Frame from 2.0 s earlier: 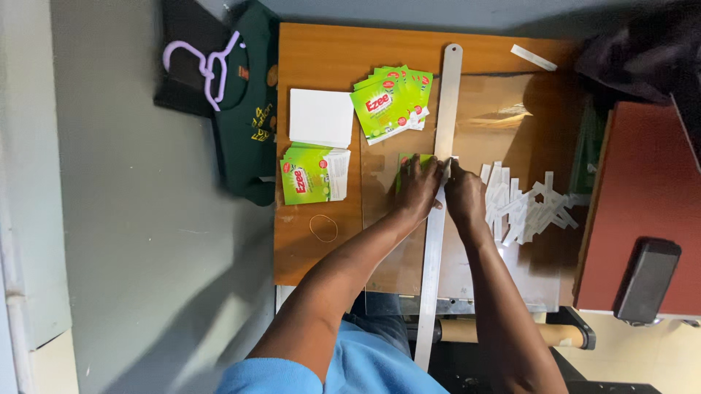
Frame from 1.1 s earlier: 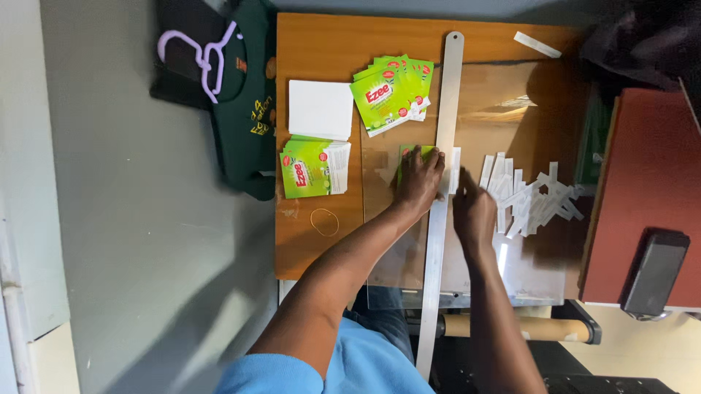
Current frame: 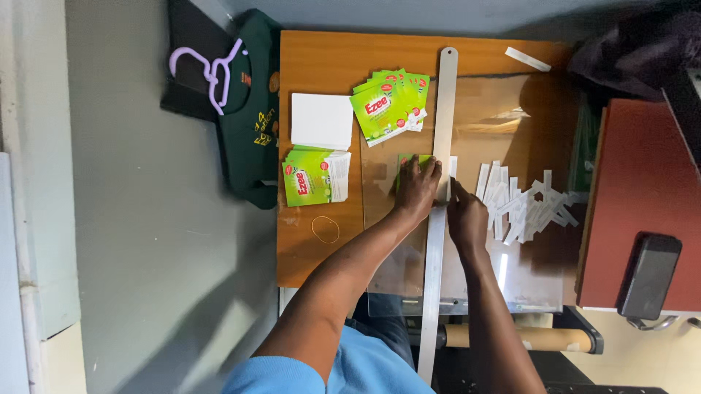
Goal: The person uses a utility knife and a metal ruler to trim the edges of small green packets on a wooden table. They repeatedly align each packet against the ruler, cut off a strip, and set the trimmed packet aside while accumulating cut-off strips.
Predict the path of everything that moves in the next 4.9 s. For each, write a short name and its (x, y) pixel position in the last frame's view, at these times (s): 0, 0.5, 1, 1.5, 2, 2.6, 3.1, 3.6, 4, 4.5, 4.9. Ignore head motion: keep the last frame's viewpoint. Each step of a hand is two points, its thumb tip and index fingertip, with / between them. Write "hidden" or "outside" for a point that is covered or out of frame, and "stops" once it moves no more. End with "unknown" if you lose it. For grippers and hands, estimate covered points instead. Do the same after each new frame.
grey utility knife blade: (449, 190) (467, 179) (446, 168) (450, 170) (478, 192) (457, 208) stops
green Ezee packet: (423, 177) (421, 176) (422, 175) (422, 175) (402, 187) (382, 108) stops
green Ezee packet: hidden hidden hidden hidden hidden hidden (321, 180) (319, 183) (319, 183) (314, 180) (344, 179)
white cut-off strip: (453, 173) (460, 164) (458, 161) (457, 159) (480, 181) hidden hidden hidden hidden hidden hidden
left hand: (434, 183)/(438, 165) (434, 191)/(438, 164) (438, 196)/(441, 164) (433, 188)/(439, 162) (411, 210)/(409, 178) (377, 120)/(395, 111) (321, 173)/(312, 151) (295, 179)/(284, 171) (298, 185)/(287, 181) (285, 187)/(284, 184) (321, 182)/(310, 172)
right hand: (452, 196)/(452, 181) (465, 187)/(467, 169) (451, 170)/(447, 155) (454, 171)/(454, 156) (471, 203)/(483, 183) (458, 221)/(468, 208) (460, 222)/(468, 210) stops

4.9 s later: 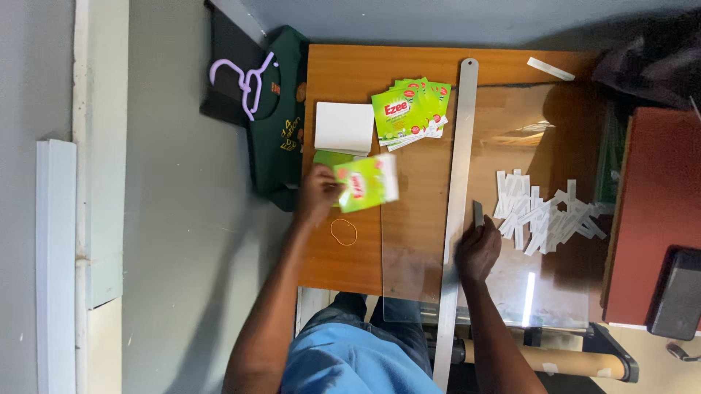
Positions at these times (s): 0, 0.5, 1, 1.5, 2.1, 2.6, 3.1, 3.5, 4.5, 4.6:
grey utility knife blade: (478, 214) (475, 219) (480, 226) (492, 232) (475, 233) (475, 233) (477, 232) (477, 232) (476, 231) (482, 231)
green Ezee packet: (366, 183) (437, 195) (446, 192) stops
left hand: (344, 185)/(334, 175) (419, 198)/(417, 189) (442, 207)/(455, 183) (444, 208)/(454, 185) (450, 209)/(457, 186) (451, 210)/(456, 185) (451, 209)/(457, 185) (449, 209)/(457, 185) (457, 221)/(457, 186) (455, 225)/(459, 188)
right hand: (482, 228)/(485, 217) (484, 230)/(483, 229) (490, 236)/(488, 233) (488, 249)/(483, 242) (447, 255)/(465, 239) (447, 254)/(467, 238) (447, 254)/(466, 238) (447, 253)/(466, 238) (448, 253)/(467, 238) (464, 252)/(472, 240)

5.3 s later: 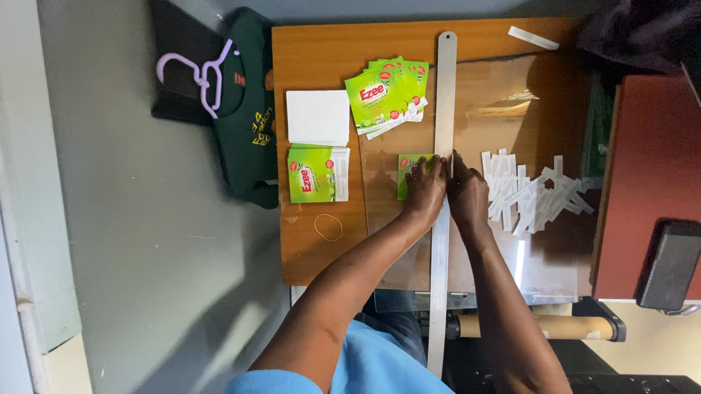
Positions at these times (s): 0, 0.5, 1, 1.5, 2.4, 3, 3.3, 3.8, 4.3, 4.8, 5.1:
grey utility knife blade: (451, 167) (448, 176) (448, 226) (451, 162) (451, 183) (476, 207) stops
green Ezee packet: (425, 177) (426, 178) (426, 177) (428, 178) (427, 178) (407, 179) (384, 187) (384, 192) (398, 175) (375, 103) (371, 106)
white cut-off strip: hidden hidden hidden hidden (454, 176) (479, 188) stops
left hand: (436, 181)/(443, 161) (439, 174)/(444, 162) (435, 179)/(442, 165) (444, 172)/(440, 160) (437, 181)/(444, 164) (432, 207)/(430, 173) (407, 210)/(408, 186) (399, 214)/(404, 189) (390, 196)/(399, 173) (358, 135)/(364, 103) (316, 212)/(319, 192)
right hand: (452, 178)/(454, 155) (452, 187)/(447, 166) (450, 246)/(447, 222) (456, 172)/(450, 151) (458, 193)/(456, 173) (471, 221)/(487, 205) stops

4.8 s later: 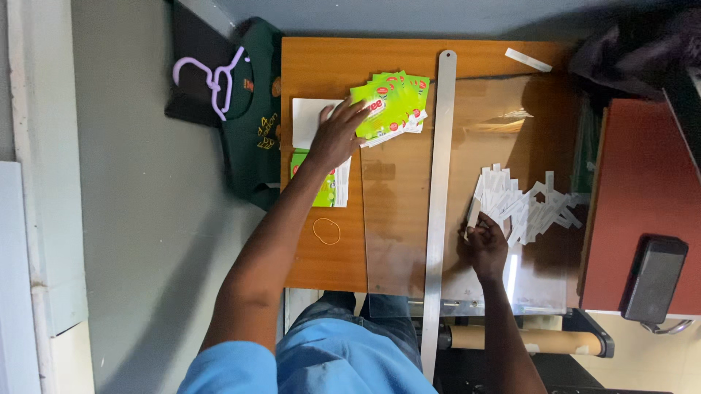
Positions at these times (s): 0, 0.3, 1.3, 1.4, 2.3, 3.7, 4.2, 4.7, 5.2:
grey utility knife blade: (473, 214) (474, 217) (476, 213) (475, 213) (454, 235) (455, 236) (455, 235) (455, 236) (463, 217)
green Ezee packet: (319, 182) (320, 183) (429, 184) (437, 183) (431, 187) stops
left hand: (363, 141)/(370, 110) (319, 214)/(323, 194) (418, 211)/(429, 204) (418, 202)/(435, 190) (428, 207)/(440, 183) (429, 207)/(443, 182) (430, 207)/(442, 183) (431, 207)/(441, 183) (434, 224)/(438, 182)
right hand: (471, 228)/(483, 213) (472, 228)/(482, 215) (473, 227)/(484, 214) (475, 226)/(486, 213) (429, 259)/(445, 241) (430, 258)/(446, 239) (430, 257)/(447, 239) (430, 257)/(447, 240) (457, 231)/(459, 229)

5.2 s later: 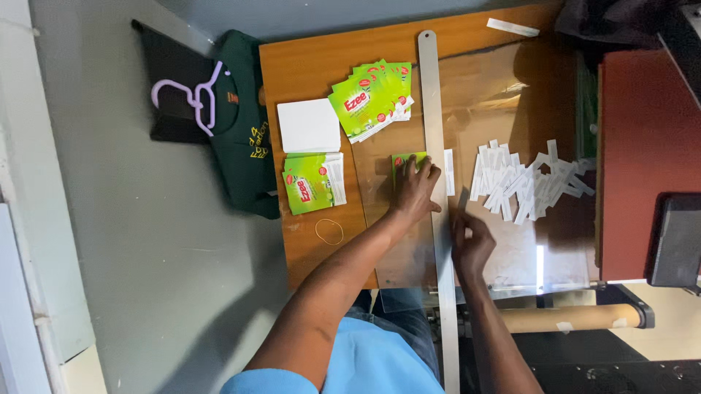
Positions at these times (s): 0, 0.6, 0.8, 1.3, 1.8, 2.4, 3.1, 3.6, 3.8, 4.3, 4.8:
grey utility knife blade: (462, 201) (444, 160) (444, 174) (450, 214) (443, 162) (457, 173) (445, 161) (441, 181) (449, 165) (456, 157) (443, 170)
long metal ruler: (439, 204) (439, 198) (438, 199) (436, 207) (435, 197) (432, 206) (430, 204) (429, 199) (430, 204) (435, 222) (435, 222)
green Ezee packet: (422, 175) (422, 173) (422, 174) (421, 177) (419, 174) (417, 175) (416, 175) (418, 173) (417, 174) (405, 178) (390, 179)
left hand: (436, 212)/(434, 169) (450, 209)/(438, 161) (444, 213)/(437, 160) (435, 182)/(436, 162) (459, 215)/(441, 156) (428, 177)/(436, 162) (449, 205)/(437, 159) (451, 205)/(436, 156) (442, 214)/(435, 160) (424, 206)/(423, 167) (405, 195)/(406, 176)
right hand: (457, 216)/(460, 214) (452, 165)/(444, 148) (448, 183)/(439, 166) (454, 232)/(453, 212) (452, 170)/(444, 151) (456, 185)/(461, 178) (450, 166)/(448, 152) (449, 190)/(443, 173) (450, 173)/(451, 156) (459, 171)/(462, 162) (450, 181)/(453, 175)

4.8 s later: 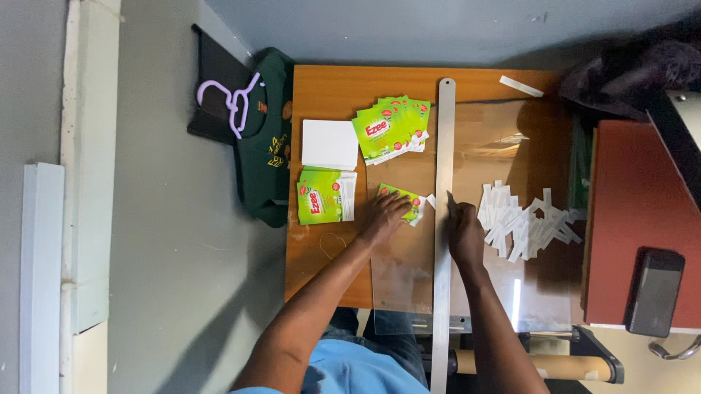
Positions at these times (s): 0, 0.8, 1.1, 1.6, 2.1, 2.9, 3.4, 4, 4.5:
grey utility knife blade: (450, 202) (464, 246) (465, 252) (469, 252) (476, 223) (495, 240) (479, 238) (474, 240) (463, 243)
long metal ruler: (442, 239) (442, 239) (442, 239) (442, 239) (442, 239) (442, 239) (442, 239) (454, 251) (454, 247)
green Ezee packet: (400, 205) (379, 143) stops
green Ezee packet: (326, 198) (326, 198) (326, 198) (326, 198) (326, 198) (328, 200) (333, 192) (411, 203) (419, 203)
white cut-off strip: (434, 204) (434, 204) (450, 218) (423, 214) (511, 219) hidden hidden hidden hidden
left hand: (409, 222)/(413, 204) (383, 163)/(399, 140) (435, 229)/(437, 203) (419, 214)/(413, 197) (468, 220)/(479, 213) (331, 230)/(332, 198) (324, 201)/(333, 196) (410, 226)/(420, 218) (428, 217)/(435, 195)
right hand: (455, 213)/(458, 209) (462, 259)/(470, 253) (463, 270)/(462, 263) (466, 271)/(462, 264) (470, 227)/(472, 227) (469, 250)/(484, 239) (455, 256)/(471, 243) (450, 258)/(469, 243) (438, 263)/(456, 246)

